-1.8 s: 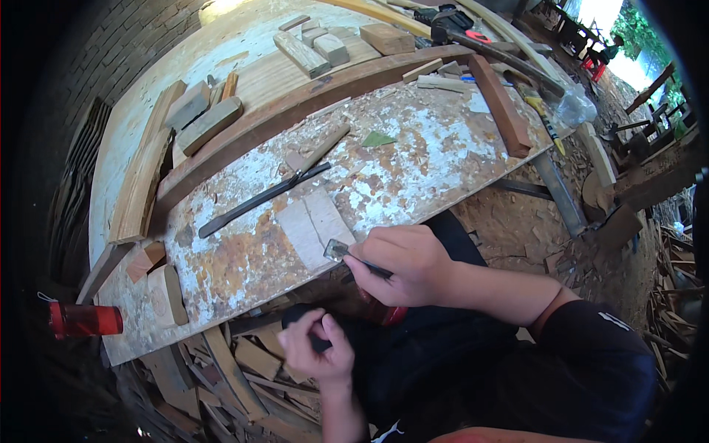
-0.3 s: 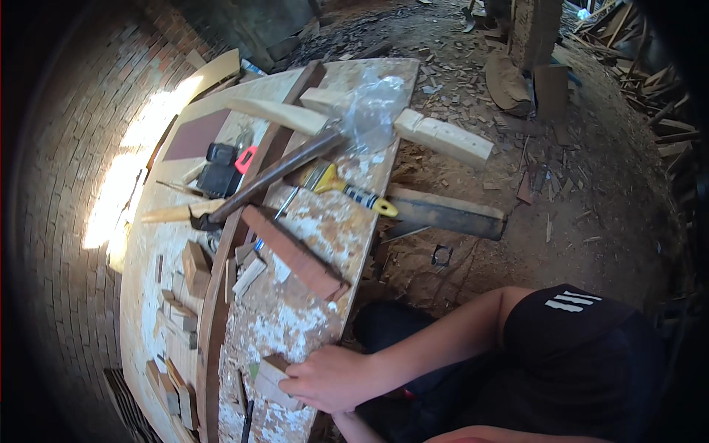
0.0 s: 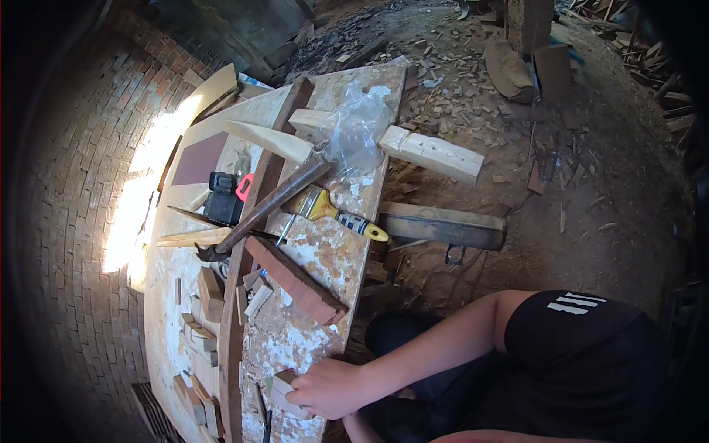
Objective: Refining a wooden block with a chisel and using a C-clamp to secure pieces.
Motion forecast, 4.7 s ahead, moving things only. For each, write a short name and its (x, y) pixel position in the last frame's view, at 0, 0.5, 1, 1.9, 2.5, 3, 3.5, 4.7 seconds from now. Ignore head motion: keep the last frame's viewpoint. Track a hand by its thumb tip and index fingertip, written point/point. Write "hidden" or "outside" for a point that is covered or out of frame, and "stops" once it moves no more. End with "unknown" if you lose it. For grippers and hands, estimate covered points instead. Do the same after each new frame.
metal C-clamp: hidden (322, 386) (325, 366) (326, 352) (329, 349) (335, 337) (331, 343) (334, 343)
left hand: (376, 364)/(361, 352) (373, 376)/(361, 367) (372, 365)/(378, 355) (384, 363)/(363, 350) (372, 349)/(367, 347) (369, 323)/(370, 314) (369, 346)/(364, 337) (376, 354)/(363, 352)
right hand: (314, 407)/(312, 399) (315, 401)/(319, 391) (314, 399)/(315, 390) (317, 388)/(319, 378) stops

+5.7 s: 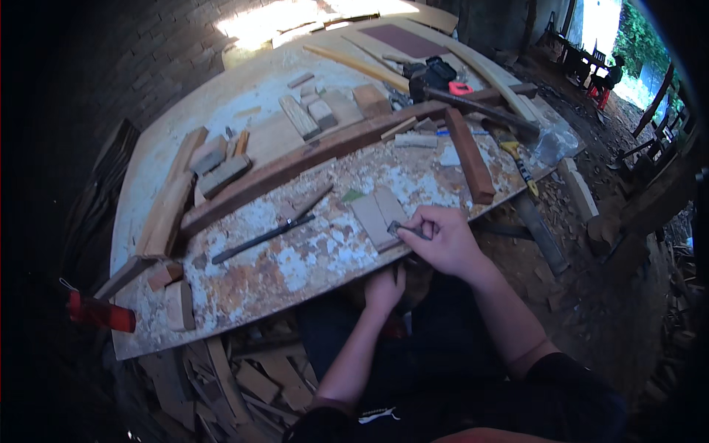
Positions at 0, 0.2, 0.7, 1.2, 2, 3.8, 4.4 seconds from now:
metal C-clamp: (408, 230) (412, 224) (438, 250) (440, 243) (448, 249) (443, 255) (443, 253)
left hand: (403, 266)/(396, 261) (400, 268)/(402, 262) (395, 267)/(403, 258) (388, 261)/(396, 260) (399, 269)/(405, 261) (388, 267)/(395, 274) (394, 275)/(406, 278)
right hand: (405, 235)/(414, 235) (403, 231)/(410, 229) (411, 223)/(414, 218) (417, 209)/(422, 205) (422, 211)/(428, 209) (421, 216)/(426, 213) (440, 194)/(445, 197)

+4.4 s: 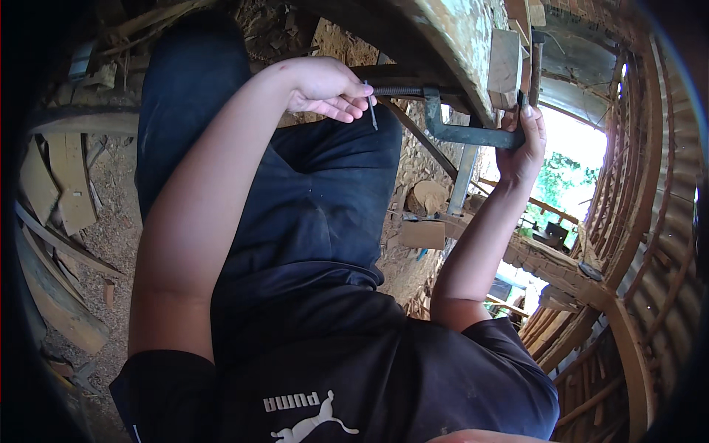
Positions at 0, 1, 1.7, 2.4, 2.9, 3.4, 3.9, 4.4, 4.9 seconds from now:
metal C-clamp: (471, 135) (482, 134) (469, 136) (445, 93) (413, 74) (399, 19) (426, 24) hidden hidden
left hand: (376, 91)/(370, 104) (395, 68)/(392, 86) (373, 82)/(377, 97) (331, 81)/(337, 74) (331, 79)/(340, 78) (324, 69)/(321, 59) (327, 64)/(341, 67) (310, 51)/(314, 54) (319, 49)/(327, 62)
right hand: (526, 110)/(522, 114) (538, 104)/(531, 107) (529, 108)/(525, 117) (501, 103)/(502, 113) (505, 103)/(506, 113) (480, 88)/(481, 88) stops

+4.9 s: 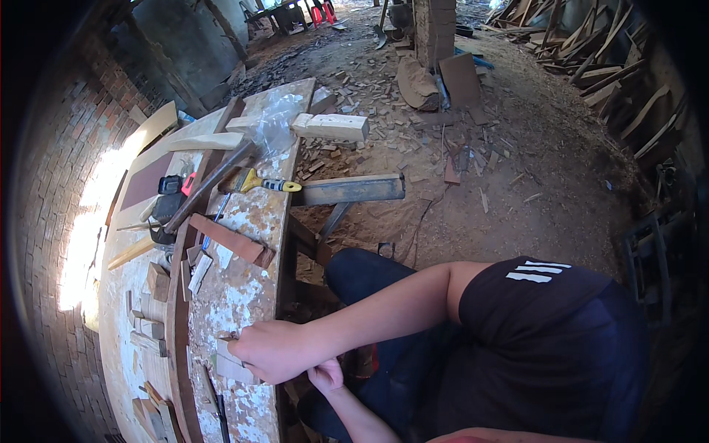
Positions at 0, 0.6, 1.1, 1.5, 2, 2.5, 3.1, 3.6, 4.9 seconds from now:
metal C-clamp: hidden (253, 361) (270, 347) (274, 345) (273, 343) (276, 328) (280, 321) (310, 335) (315, 330)
left hand: (298, 358)/(304, 350) (301, 357)/(305, 352) (309, 351)/(312, 339) (308, 356)/(305, 347) (311, 361)/(312, 357) (310, 363)/(303, 357) (312, 355)/(313, 351) stops
right hand: (259, 364)/(256, 353) (262, 362)/(261, 355) (257, 362)/(261, 350) (259, 362)/(262, 350) (256, 360)/(260, 351) (258, 357)/(262, 349) (261, 354)/(265, 346) (254, 351)/(258, 341) (252, 352)/(257, 340)

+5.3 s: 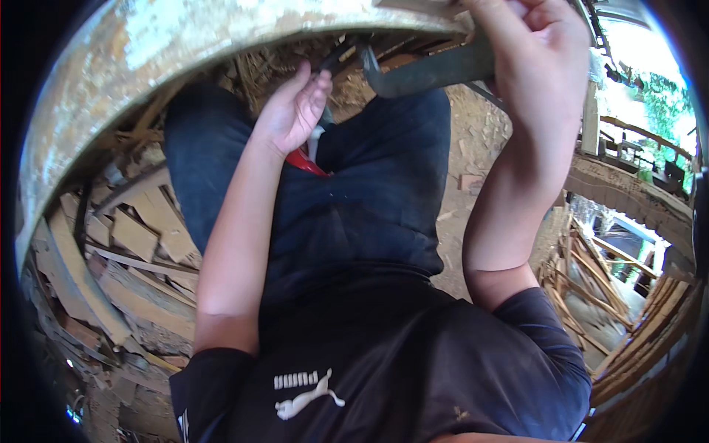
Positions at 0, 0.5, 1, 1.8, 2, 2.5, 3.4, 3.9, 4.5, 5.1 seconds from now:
metal C-clamp: (430, 73) (449, 73) (462, 77) (454, 84) (453, 119) (465, 189) (453, 182) (421, 154) (120, 56) (139, 101)
left hand: (299, 67)/(320, 67) (305, 65)/(320, 60) (347, 77)/(354, 64) (321, 65)/(342, 80) (305, 83)/(328, 93) (266, 148)/(345, 146) (268, 127)/(328, 122) (402, 189)/(401, 174) (227, 299)/(184, 9) (287, 174)/(290, 86)
right hand: outside outside outside outside/(496, 6) (513, 51)/(515, 54) (512, 141)/(502, 147) (491, 137)/(483, 143) (469, 138)/(479, 136) (389, 189)/(411, 188) (396, 197)/(417, 178)

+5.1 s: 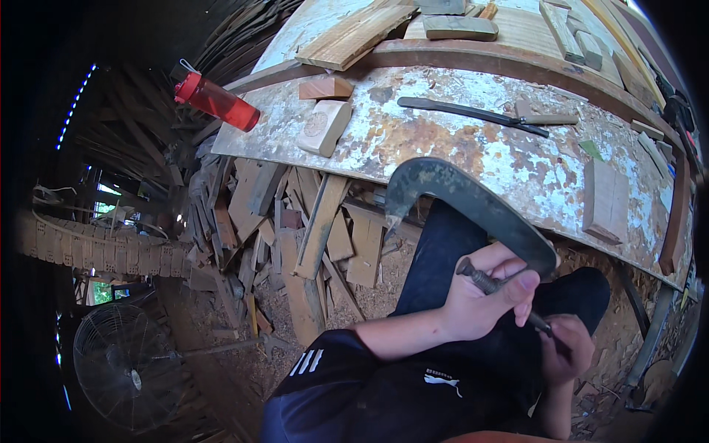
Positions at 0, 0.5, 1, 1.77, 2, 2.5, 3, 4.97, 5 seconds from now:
metal C-clamp: (476, 205) (501, 198) (482, 219) (479, 215) (479, 217) (485, 215) (487, 219) (481, 203) (481, 204)
left hand: (526, 283)/(540, 256) (528, 271)/(541, 231) (521, 282)/(527, 210) (521, 289)/(517, 210) (525, 288)/(516, 207) (505, 263)/(512, 202) (502, 262)/(514, 209) (517, 274)/(516, 210) (517, 274)/(516, 210)
right hand: (542, 333)/(557, 328) (550, 332)/(551, 331) (556, 309)/(531, 335) (507, 337)/(518, 321) (539, 309)/(509, 303) (523, 334)/(514, 328) (511, 332)/(537, 316) (513, 347)/(513, 312) (519, 345)/(514, 310)

